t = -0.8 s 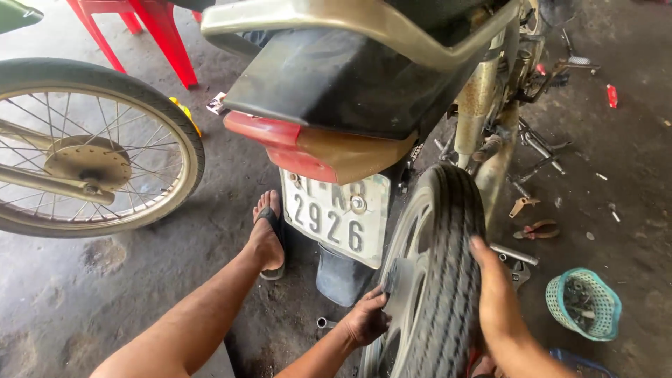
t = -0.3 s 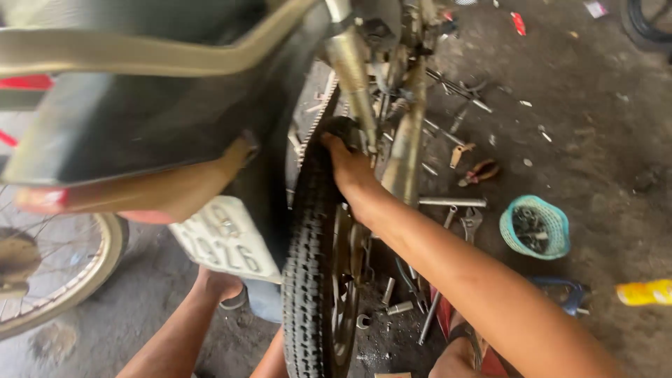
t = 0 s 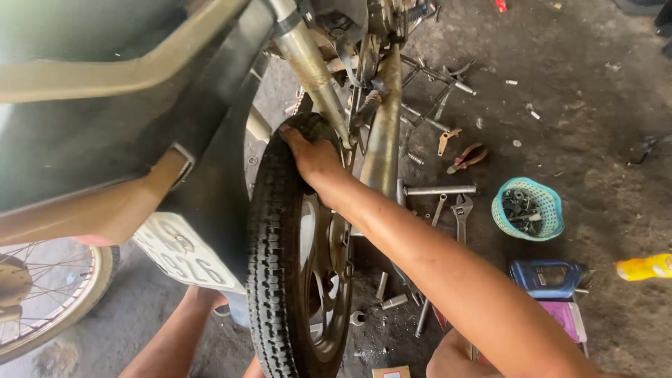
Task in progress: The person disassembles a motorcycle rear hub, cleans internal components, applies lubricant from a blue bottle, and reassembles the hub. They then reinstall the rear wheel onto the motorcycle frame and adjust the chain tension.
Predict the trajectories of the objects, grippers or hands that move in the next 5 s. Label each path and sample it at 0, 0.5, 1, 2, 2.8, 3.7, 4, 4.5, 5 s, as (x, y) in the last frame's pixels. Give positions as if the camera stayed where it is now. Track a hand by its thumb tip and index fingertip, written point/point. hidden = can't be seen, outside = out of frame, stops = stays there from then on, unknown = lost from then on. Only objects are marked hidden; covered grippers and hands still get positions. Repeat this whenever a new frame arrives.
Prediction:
rear wheel with black tire and alloy rim: (301, 252) (282, 244) (280, 242) (274, 236) (289, 235) (314, 216) (298, 221) stops
left hand: (226, 251)/(232, 244) (255, 259)/(247, 234) (252, 260)/(245, 236) (287, 256)/(284, 230) (293, 257)/(289, 231) (281, 273)/(273, 248) (298, 262)/(289, 238) (319, 247)/(309, 224) (325, 251)/(306, 226)
right hand: (285, 127)/(296, 155) (375, 232)/(377, 234) (340, 250)/(336, 250) (346, 246)/(336, 253) (358, 248)/(345, 251) (389, 223)/(380, 221) (396, 210)/(390, 210) (439, 182)/(437, 178) (294, 158)/(290, 148)

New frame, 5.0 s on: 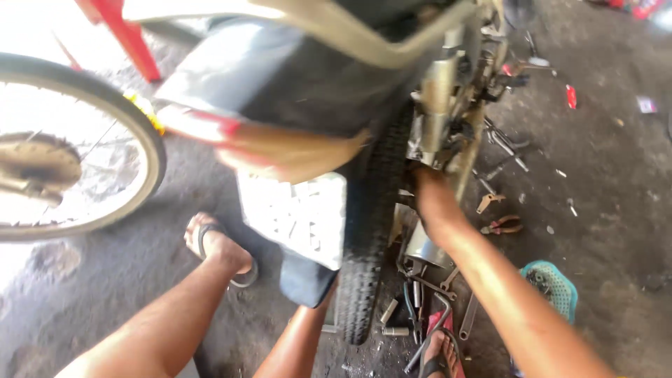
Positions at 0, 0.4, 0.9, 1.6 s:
rear wheel with black tire and alloy rim: (376, 229) (392, 250) (387, 254) (378, 248)
left hand: (381, 267)/(372, 235) (360, 256)/(347, 227) (357, 258)/(346, 224) (200, 216)/(188, 214)
right hand: (407, 169)/(400, 158) (396, 181)/(393, 168) (396, 194)/(397, 174) (376, 193)/(379, 173)

